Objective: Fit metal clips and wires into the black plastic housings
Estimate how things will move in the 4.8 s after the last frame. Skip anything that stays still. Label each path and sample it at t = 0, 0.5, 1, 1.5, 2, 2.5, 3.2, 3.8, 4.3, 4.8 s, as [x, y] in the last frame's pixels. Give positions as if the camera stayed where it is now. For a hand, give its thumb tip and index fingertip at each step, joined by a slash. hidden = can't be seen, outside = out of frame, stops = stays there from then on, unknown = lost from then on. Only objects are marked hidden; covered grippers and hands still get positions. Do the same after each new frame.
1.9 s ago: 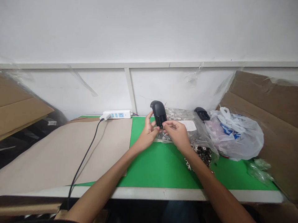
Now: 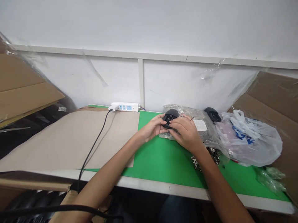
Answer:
black plastic housing: [170, 117] [166, 120] [159, 113] [157, 116] [157, 118] [158, 120] [157, 116] [157, 112] [159, 113] [167, 118]
left hand: [167, 123]/[168, 117] [164, 114]/[172, 121] [161, 109]/[162, 111] [173, 121]/[171, 112] [174, 122]/[171, 114] [175, 123]/[173, 115] unknown
right hand: [170, 129]/[169, 127] [168, 131]/[164, 131] [166, 128]/[170, 123] [171, 124]/[173, 123] [172, 125]/[172, 123] [173, 125]/[174, 122] [172, 125]/[174, 121] [165, 127]/[180, 112] [165, 128]/[179, 112] [170, 125]/[172, 115]

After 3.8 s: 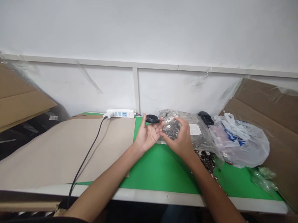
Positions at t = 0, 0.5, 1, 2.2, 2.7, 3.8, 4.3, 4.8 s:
black plastic housing: [152, 119] [154, 120] [163, 124] [170, 126] [168, 129] [162, 124] stops
left hand: [146, 114]/[160, 117] [148, 115]/[161, 119] [155, 117]/[170, 124] [165, 131]/[166, 122] [162, 132]/[166, 122] [161, 121]/[162, 119] [163, 125]/[162, 121] [162, 125]/[159, 121]
right hand: [161, 133]/[175, 118] [161, 134]/[173, 118] [166, 131]/[167, 121] [175, 129]/[173, 123] [173, 135]/[172, 125] [166, 130]/[164, 127] [165, 131]/[165, 131] [163, 130]/[163, 129]

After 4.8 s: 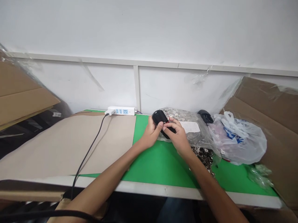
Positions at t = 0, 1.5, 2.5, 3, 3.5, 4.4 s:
black plastic housing: [162, 122] [161, 131] [158, 136] [160, 133] [162, 133] [160, 136]
metal clip with red and black wires: hidden [172, 126] [167, 126] [169, 124] [168, 123] [166, 122]
left hand: [161, 122]/[159, 118] [170, 142]/[161, 117] [168, 143]/[164, 129] [169, 137]/[166, 128] [170, 139]/[166, 129] [168, 142]/[165, 128]
right hand: [162, 127]/[162, 126] [159, 135]/[158, 122] [157, 140]/[157, 136] [159, 138]/[157, 129] [159, 139]/[156, 134] [157, 139]/[154, 131]

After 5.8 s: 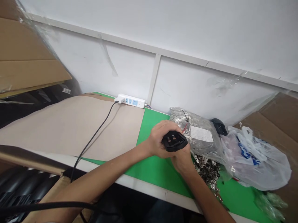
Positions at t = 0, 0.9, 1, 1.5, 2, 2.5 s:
black plastic housing: [174, 141] [172, 121] [174, 121] [181, 134] [185, 137] [178, 138]
metal clip with red and black wires: [185, 128] [179, 120] [180, 121] [188, 125] [195, 128] [192, 133]
left hand: [185, 151]/[182, 134] [176, 127]/[172, 110] [175, 128]/[172, 112] [178, 142]/[186, 128] [181, 145]/[189, 129] [178, 129]/[179, 130]
right hand: [166, 142]/[167, 133] [184, 127]/[182, 123] [187, 126]/[183, 123] [191, 123]/[177, 126] [196, 122]/[180, 126] [202, 129]/[185, 129]

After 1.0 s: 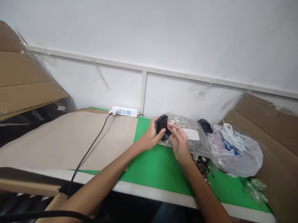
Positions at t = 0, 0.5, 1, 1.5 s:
black plastic housing: [162, 126] [169, 136] [173, 138] [168, 140]
metal clip with red and black wires: [168, 125] [174, 127] [180, 129] [178, 134]
left hand: [164, 131]/[161, 118] [168, 143]/[172, 130] [170, 145]/[173, 130] [166, 132]/[169, 133]
right hand: [173, 128]/[171, 126] [176, 125]/[166, 129] [181, 124]/[169, 129] [185, 129]/[174, 131]

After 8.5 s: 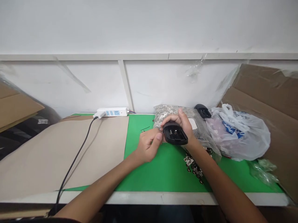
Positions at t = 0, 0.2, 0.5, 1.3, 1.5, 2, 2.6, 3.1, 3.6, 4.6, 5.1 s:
black plastic housing: [175, 134] [172, 134] [170, 134] [168, 129] [167, 131] [162, 126] [146, 114] [150, 112] [153, 111] [150, 112] [152, 113]
metal clip with thin wire: hidden hidden hidden hidden hidden [183, 161] [156, 122] [160, 121] [157, 124] [159, 125] [160, 125]
left hand: [160, 135]/[161, 144] [165, 140]/[162, 129] [164, 136]/[168, 126] [166, 130]/[168, 133] [165, 133]/[168, 134] [159, 126]/[161, 125] [150, 118]/[145, 116] [157, 125]/[150, 113] [158, 127]/[152, 112] [157, 126]/[150, 113] [159, 129]/[152, 115]
right hand: [181, 105]/[163, 126] [177, 107]/[160, 128] [177, 108]/[162, 126] [200, 129]/[196, 122] [189, 157]/[192, 152] [185, 162]/[183, 159] [159, 115]/[159, 111] [158, 119]/[161, 118] [155, 121]/[159, 124] [158, 121]/[163, 120] [159, 124]/[163, 120]

